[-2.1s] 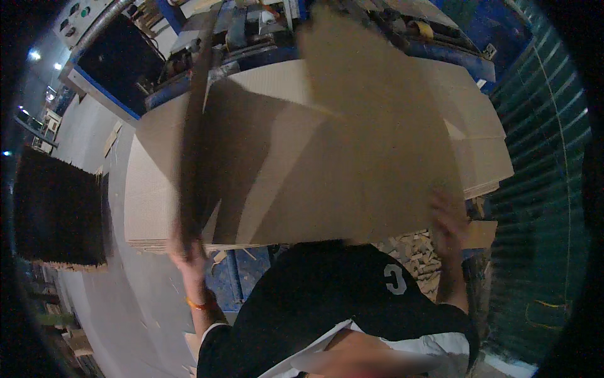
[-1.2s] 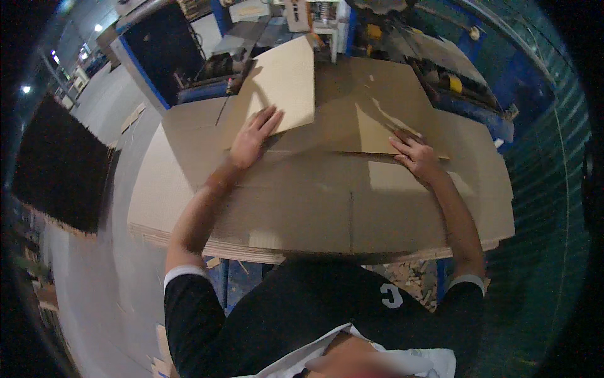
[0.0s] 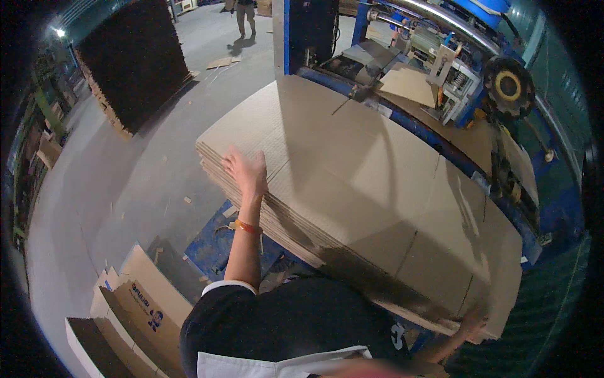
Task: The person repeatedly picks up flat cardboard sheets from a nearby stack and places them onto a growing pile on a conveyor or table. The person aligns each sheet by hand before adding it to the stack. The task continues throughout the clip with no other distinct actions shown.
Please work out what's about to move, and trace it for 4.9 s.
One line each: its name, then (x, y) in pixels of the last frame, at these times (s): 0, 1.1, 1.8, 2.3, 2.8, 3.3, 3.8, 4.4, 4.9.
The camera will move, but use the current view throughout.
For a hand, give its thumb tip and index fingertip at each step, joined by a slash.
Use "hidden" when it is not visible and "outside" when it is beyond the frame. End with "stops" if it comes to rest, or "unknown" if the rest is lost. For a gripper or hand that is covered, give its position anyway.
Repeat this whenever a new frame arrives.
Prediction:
brown cardboard box blank: (373, 194) (401, 211) (414, 198) (430, 154) (435, 148) (467, 121) hidden hidden hidden
brown cardboard box blank: hidden hidden (401, 220) (401, 220) (401, 220) (392, 207) (416, 218) (438, 236) (420, 221)
left hand: (261, 151)/(228, 145) (249, 160)/(253, 151) (323, 200)/(349, 185) (372, 132)/(385, 119) (290, 139)/(270, 117) (230, 125)/(211, 117) (234, 146)/(215, 139) (220, 133)/(199, 135) (243, 158)/(244, 151)
right hand: (504, 305)/(510, 304) (473, 334)/(486, 330) (427, 291)/(443, 262) (455, 215)/(466, 200) (444, 222)/(463, 210) (465, 314)/(476, 325) (492, 296)/(497, 305) (527, 304)/(528, 307) (423, 319)/(427, 308)

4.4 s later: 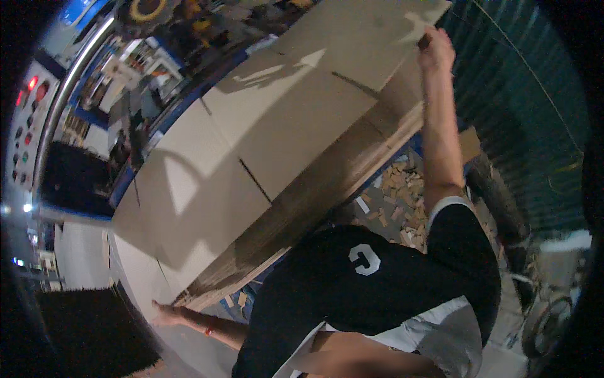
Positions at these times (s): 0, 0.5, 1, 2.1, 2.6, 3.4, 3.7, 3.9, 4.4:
brown cardboard box blank: (260, 146) (239, 162) (243, 159) (204, 86) hidden hidden hidden hidden hidden
brown cardboard box blank: (307, 198) (307, 198) (307, 198) (307, 198) (270, 148) (257, 157) (253, 158) (244, 148) (210, 103)
left hand: (151, 298)/(152, 313) (165, 296)/(161, 291) (216, 261)/(212, 239) (149, 259)/(126, 267) (141, 286)/(132, 299) (192, 283)/(180, 271) (214, 258)/(212, 236) (205, 248)/(198, 226) (180, 178)/(171, 158)
right hand: (425, 27)/(430, 27) (364, 182)/(346, 180) (343, 195)/(325, 177) (325, 89)/(326, 68) (386, 98)/(409, 86) (378, 164)/(362, 159) (364, 163)/(344, 162) (346, 159)/(325, 140) (288, 99)/(276, 79)

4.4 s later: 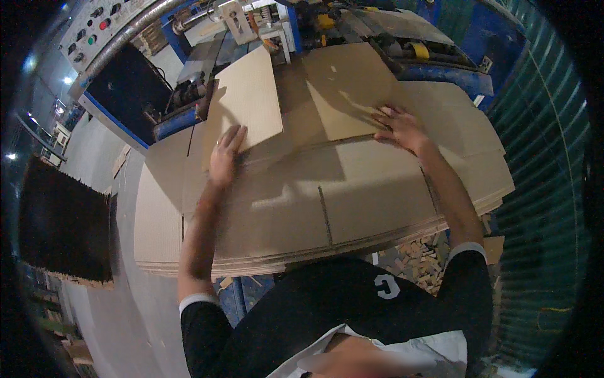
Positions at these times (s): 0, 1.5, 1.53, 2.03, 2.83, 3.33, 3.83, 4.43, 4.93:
brown cardboard box blank: (316, 189) (294, 158) (293, 158) (303, 178) (315, 176) (314, 169) (321, 167) (317, 166) (314, 163)
left hand: (240, 152)/(243, 129) (151, 237)/(142, 242) (150, 237)/(143, 240) (215, 247)/(210, 226) (225, 248)/(227, 221) (237, 245)/(245, 221) (191, 162)/(193, 163) (200, 158)/(200, 160) (243, 227)/(222, 188)
right hand: (376, 138)/(374, 114) (503, 141)/(512, 134) (505, 144)/(514, 134) (456, 218)/(462, 210) (413, 240)/(400, 232) (415, 213)/(409, 194) (435, 123)/(431, 126) (428, 123)/(432, 130) (424, 207)/(427, 168)

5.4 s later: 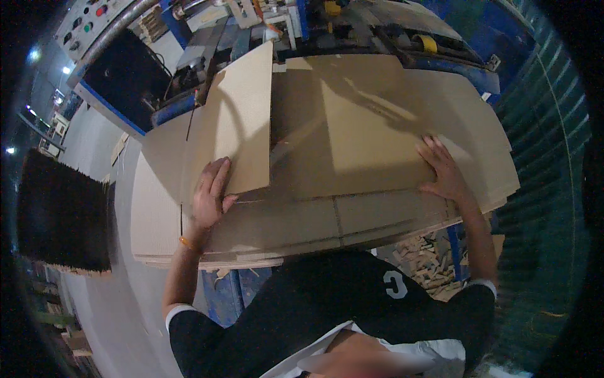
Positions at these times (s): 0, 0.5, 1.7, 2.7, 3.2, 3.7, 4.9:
brown cardboard box blank: (316, 125) (308, 73) hidden hidden hidden hidden hidden
brown cardboard box blank: (316, 219) (316, 219) (312, 181) (288, 153) (295, 137) (287, 62) hidden
brown cardboard box blank: hidden hidden hidden (140, 230) (140, 230) (140, 230) (306, 181)
left hand: (241, 196)/(226, 161) (243, 115)/(232, 88) (133, 234)/(129, 226) (247, 215)/(252, 187) (252, 215)/(259, 187) (252, 125)/(236, 97) (158, 244)/(153, 237)
right hand: (420, 192)/(417, 150) (401, 115)/(404, 96) (516, 178)/(527, 169) (412, 193)/(401, 159) (413, 187)/(406, 155) (397, 117)/(395, 99) (493, 216)/(505, 201)

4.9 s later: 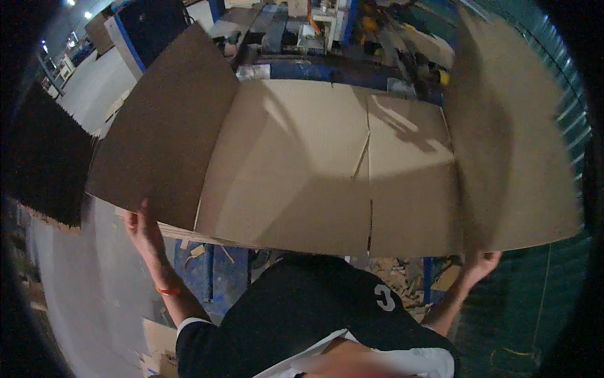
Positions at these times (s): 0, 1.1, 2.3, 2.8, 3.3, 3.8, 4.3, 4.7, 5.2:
brown cardboard box blank: (330, 165) (331, 85) hidden hidden hidden hidden hidden hidden hidden
brown cardboard box blank: hidden (324, 173) (311, 148) (329, 160) (334, 130) (335, 84) (347, 54) hidden hidden
brown cardboard box blank: hidden hidden (345, 168) (345, 168) (345, 168) (345, 168) (345, 168) (352, 163) (343, 139)
left hand: (147, 204)/(143, 195) (256, 109)/(265, 84) (128, 189)/(129, 184) (231, 217)/(245, 194) (239, 185)/(256, 162) (253, 104)/(261, 78) (151, 176)/(129, 168) (142, 203)/(127, 193) (117, 179)/(120, 174)
right hand: (477, 239)/(489, 228) (393, 138)/(396, 118) (494, 200)/(499, 194) (390, 242)/(383, 231) (397, 207)/(397, 178) (384, 130)/(386, 114) (447, 188)/(460, 181) (459, 200)/(469, 199) (503, 193)/(508, 191)

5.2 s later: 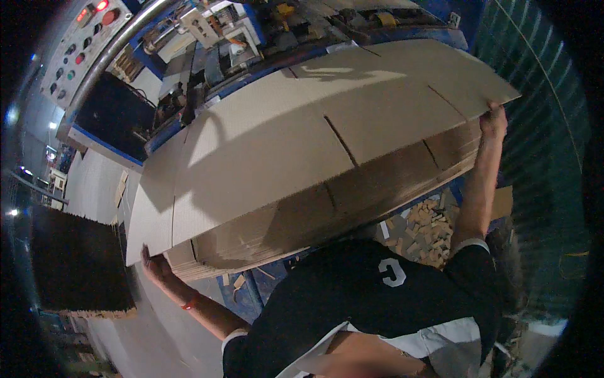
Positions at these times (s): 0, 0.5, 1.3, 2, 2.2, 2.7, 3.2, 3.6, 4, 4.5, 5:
brown cardboard box blank: (297, 128) (311, 152) (309, 141) (295, 131) (293, 120) (267, 65) hidden hidden hidden hidden hidden
brown cardboard box blank: (326, 203) (326, 203) (326, 203) (326, 203) (326, 203) (326, 203) (301, 155) (296, 149) (295, 150) (310, 146) (284, 100)
left hand: (140, 249)/(141, 245) (227, 239)/(227, 219) (203, 179)/(188, 169) (247, 210)/(217, 174) (242, 201)/(210, 164) (221, 123)/(192, 104) (172, 245)/(159, 256) (154, 246)/(144, 250) (152, 248)/(152, 244) (242, 231)/(249, 209) (224, 173)/(220, 148)
right hand: (491, 97)/(497, 92) (408, 201)/(394, 196) (410, 81)/(407, 86) (396, 155)/(385, 123) (391, 162)/(379, 123) (360, 93)/(358, 74) (467, 143)/(476, 137) (485, 116)/(488, 116) (490, 104)/(500, 88) (402, 187)/(388, 184) (363, 129)/(350, 106)

